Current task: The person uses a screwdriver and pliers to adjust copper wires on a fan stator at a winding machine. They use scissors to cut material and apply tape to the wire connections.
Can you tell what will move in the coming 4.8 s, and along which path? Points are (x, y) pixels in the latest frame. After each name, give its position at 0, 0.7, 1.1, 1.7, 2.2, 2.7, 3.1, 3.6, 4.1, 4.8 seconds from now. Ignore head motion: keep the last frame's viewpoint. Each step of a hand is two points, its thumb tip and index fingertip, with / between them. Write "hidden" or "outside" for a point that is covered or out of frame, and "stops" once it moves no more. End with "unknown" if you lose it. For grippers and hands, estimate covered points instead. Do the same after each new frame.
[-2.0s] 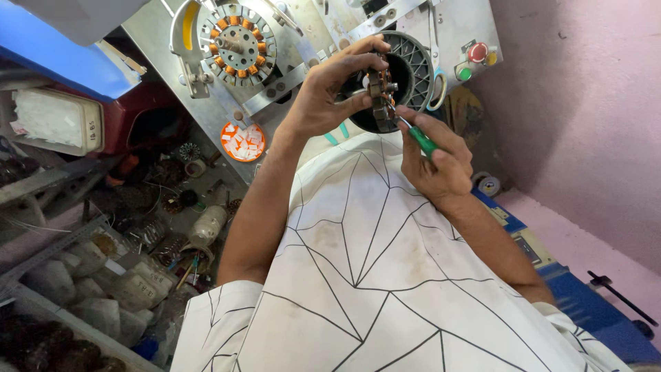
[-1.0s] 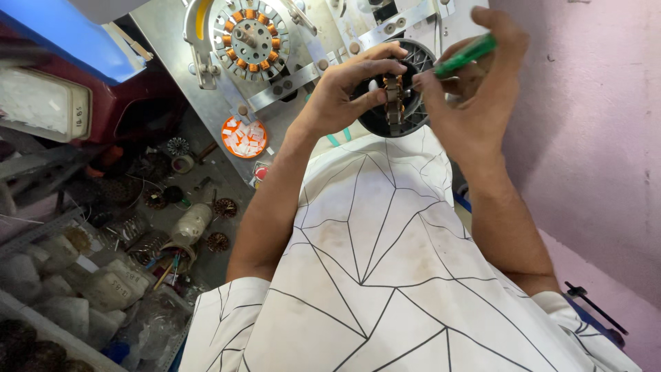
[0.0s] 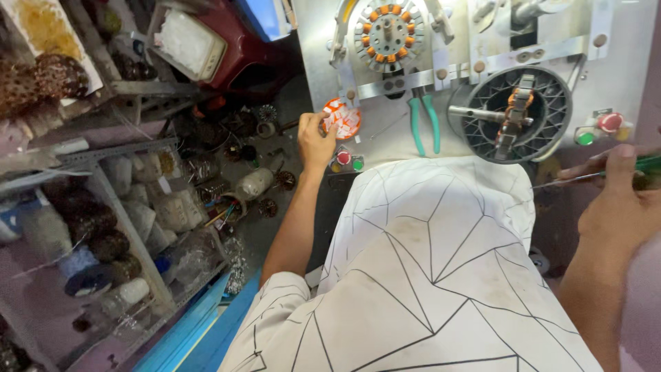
green-handled screwdriver: (632, 170) (583, 181) (527, 193) (559, 175) (552, 172) (543, 168) (554, 151) (558, 142) (567, 150) (551, 187)
copper-wound fan stator with shaft: (514, 116) (514, 116) (514, 116) (520, 122) (512, 137) (512, 137) (509, 139) (507, 139) (510, 129) (518, 130)
small white insulation piece: hidden (340, 113) (492, 167) (531, 143) (526, 140) (521, 141) hidden hidden hidden hidden
left hand: (336, 123)/(327, 113) (334, 115)/(334, 111) (477, 166)/(484, 163) (504, 133)/(507, 115) (508, 144)/(528, 118) (507, 145)/(528, 118) (507, 138)/(529, 118) (500, 147)/(528, 117) (499, 147)/(525, 90) (505, 135)/(547, 98)
right hand: (619, 164)/(615, 160) (573, 154)/(575, 142) (495, 174)/(505, 167) (538, 147)/(547, 145) (528, 148)/(538, 144) (520, 146)/(530, 142) (521, 151)/(529, 141) (520, 147)/(528, 137) (536, 146)/(572, 115) (531, 168)/(590, 197)

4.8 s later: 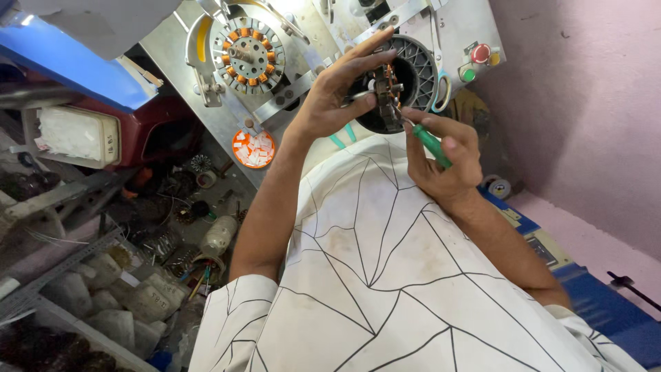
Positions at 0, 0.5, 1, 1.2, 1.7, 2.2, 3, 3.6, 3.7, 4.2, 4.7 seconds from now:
green-handled screwdriver: (424, 137) (405, 144) (392, 142) (437, 118) (423, 101) (443, 65) (460, 94) (410, 152) (417, 153) (436, 126) (433, 117)
small white insulation piece: hidden hidden hidden hidden hidden hidden hidden (345, 144) (371, 146) (397, 112) (399, 99)
left hand: (377, 103)/(391, 56) (383, 104)/(389, 76) (384, 106)/(390, 78) (384, 107)/(391, 78) (384, 111)/(392, 82) (382, 104)/(393, 79) (277, 165)/(268, 154) (340, 149)/(337, 138) (368, 145)/(366, 136) (381, 118)/(375, 102) (385, 108)/(392, 81)
right hand: (410, 124)/(449, 138) (405, 148)/(409, 160) (386, 138)/(379, 157) (415, 115)/(460, 116) (411, 102)/(429, 96) (419, 74)/(458, 46) (451, 111)/(481, 82) (374, 160)/(375, 136) (376, 147)/(381, 134) (405, 116)/(415, 97) (406, 103)/(409, 93)

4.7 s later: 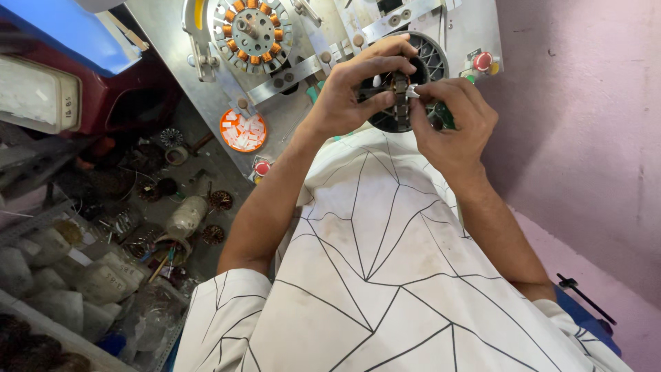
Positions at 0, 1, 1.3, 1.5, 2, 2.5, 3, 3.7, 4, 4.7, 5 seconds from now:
green-handled screwdriver: (444, 115) (449, 82) (443, 79) (437, 88) (482, 87) (430, 132) (431, 81) (456, 49) (438, 104) (455, 95) (465, 99)
copper-wound fan stator with shaft: (401, 93) (403, 99) (403, 96) (402, 87) (394, 82) (395, 90) (392, 93) (397, 96) (397, 93) (390, 78) (390, 78)
left hand: (397, 101)/(407, 73) (396, 104)/(411, 71) (394, 105)/(406, 74) (389, 97)/(404, 63) (409, 128)/(404, 47) (390, 97)/(406, 64) (386, 102)/(400, 69) (391, 95)/(404, 74) (387, 93)/(396, 64) (242, 135)/(234, 133) (241, 133)/(235, 133)
right hand: (418, 97)/(424, 87) (419, 99)/(422, 87) (413, 99)/(417, 86) (410, 96)/(414, 79) (468, 85)/(525, 66) (417, 115)/(435, 139) (426, 91)/(457, 85) (434, 66)/(474, 37) (414, 102)/(438, 103) (440, 98)/(488, 79) (447, 100)/(496, 82)

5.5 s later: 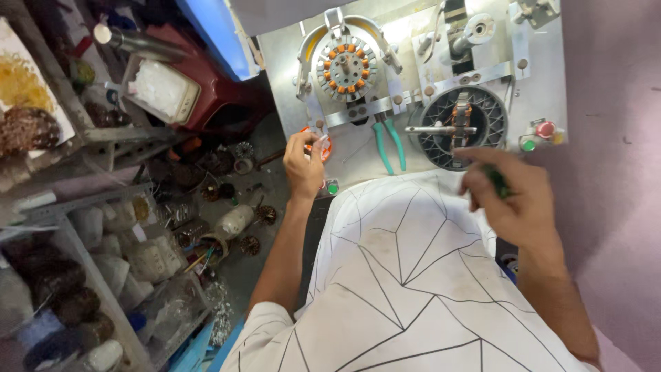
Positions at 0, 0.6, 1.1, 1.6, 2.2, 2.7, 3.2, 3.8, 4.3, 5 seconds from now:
green-handled screwdriver: (494, 179) (484, 177) (517, 169) (509, 167) (510, 151) (518, 139) (520, 150) (537, 167) (502, 161) (535, 125)
copper-wound fan stator with shaft: (462, 128) (462, 128) (467, 142) (469, 155) (473, 156) (475, 153) (471, 145) (469, 138) (463, 140) (465, 147)
small white insulation piece: (323, 138) (454, 169) (493, 144) (486, 143) hidden hidden hidden hidden hidden hidden
left hand: (319, 140)/(314, 138) (440, 171)/(449, 160) (466, 140)/(480, 108) (464, 151)/(482, 125) (469, 144)/(485, 126) (464, 151)/(482, 123) (465, 171)/(481, 104) (469, 146)/(487, 101) (459, 148)/(478, 119) (464, 146)/(482, 122)
right hand: (469, 171)/(460, 152) (465, 170)/(467, 162) (495, 152)/(505, 143) (489, 150)/(497, 141) (485, 154)/(490, 139) (485, 155)/(489, 144) (493, 152)/(508, 129) (515, 162)/(580, 163) (488, 153)/(515, 164) (509, 130)/(554, 109)

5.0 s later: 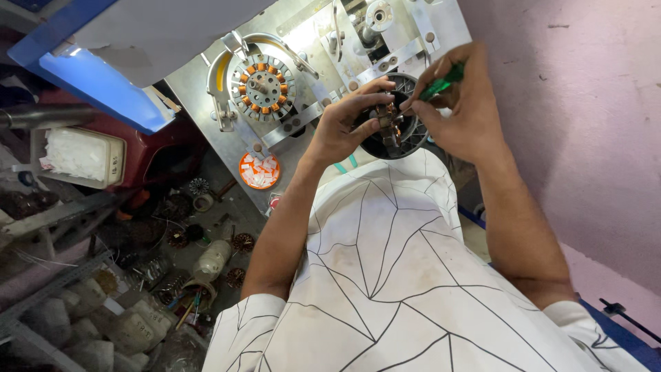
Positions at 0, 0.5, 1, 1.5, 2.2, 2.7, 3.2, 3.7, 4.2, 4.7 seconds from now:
green-handled screwdriver: (434, 89) (442, 105) (441, 104) (449, 111) (440, 134) (421, 155) (423, 141) (431, 139) (428, 145) (431, 120)
copper-wound fan stator with shaft: (388, 124) (380, 109) (384, 111) (384, 111) (384, 111) (384, 111) (384, 111) (393, 125) stops
small white insulation piece: hidden hidden hidden hidden (269, 150) (382, 148) (400, 140) (404, 123) (400, 123) hidden
left hand: (383, 125)/(390, 98) (340, 128)/(328, 115) (254, 168)/(245, 163) (264, 165)/(258, 157) (266, 155)/(264, 150) (374, 152)/(370, 147) (395, 140)/(391, 129) (389, 134)/(395, 103) (386, 130)/(394, 103) (388, 128)/(395, 105)
right hand: (415, 99)/(443, 70) (426, 108)/(440, 99) (427, 113)/(437, 97) (432, 117)/(471, 84) (420, 132)/(412, 119) (389, 154)/(393, 141) (407, 137)/(408, 128) (407, 130)/(411, 121) (403, 130)/(406, 123) (409, 132)/(407, 119)

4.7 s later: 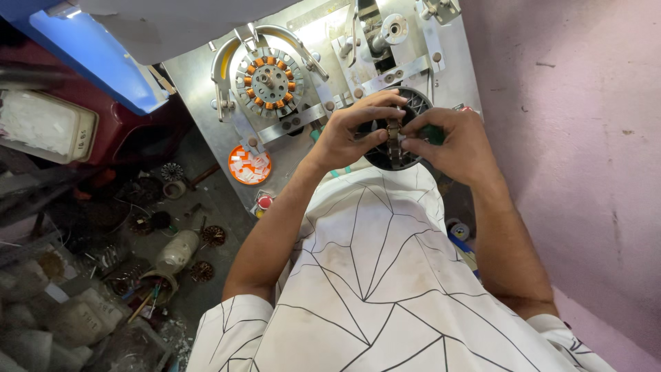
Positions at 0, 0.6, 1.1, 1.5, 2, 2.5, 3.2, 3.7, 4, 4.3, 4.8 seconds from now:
green-handled screwdriver: (433, 134) (433, 125) (449, 132) (455, 139) (430, 159) (442, 124) (472, 153) (466, 127) (468, 138) (426, 166) (441, 170)
copper-wound fan stator with shaft: (393, 137) (398, 135) (392, 129) (389, 125) (381, 125) (384, 130) (393, 118) (387, 113) stops
small white insulation piece: hidden hidden hidden hidden hidden hidden hidden hidden hidden (265, 150) (401, 157)
left hand: (389, 137)/(401, 115) (387, 147)/(397, 117) (403, 170)/(397, 98) (405, 160)/(401, 98) (386, 138)/(395, 109) (385, 131)/(397, 107) (353, 133)/(347, 120) (253, 160)/(247, 154) (246, 160)/(243, 156) (262, 153)/(257, 146) (394, 157)/(393, 147)
right hand: (409, 143)/(409, 131) (405, 139)/(408, 128) (462, 122)/(476, 107) (435, 137)/(481, 130) (414, 148)/(442, 162) (424, 127)/(464, 121) (455, 146)/(493, 161) (449, 132)/(491, 116) (450, 137)/(492, 122) (405, 160)/(395, 146) (406, 163)/(412, 156)

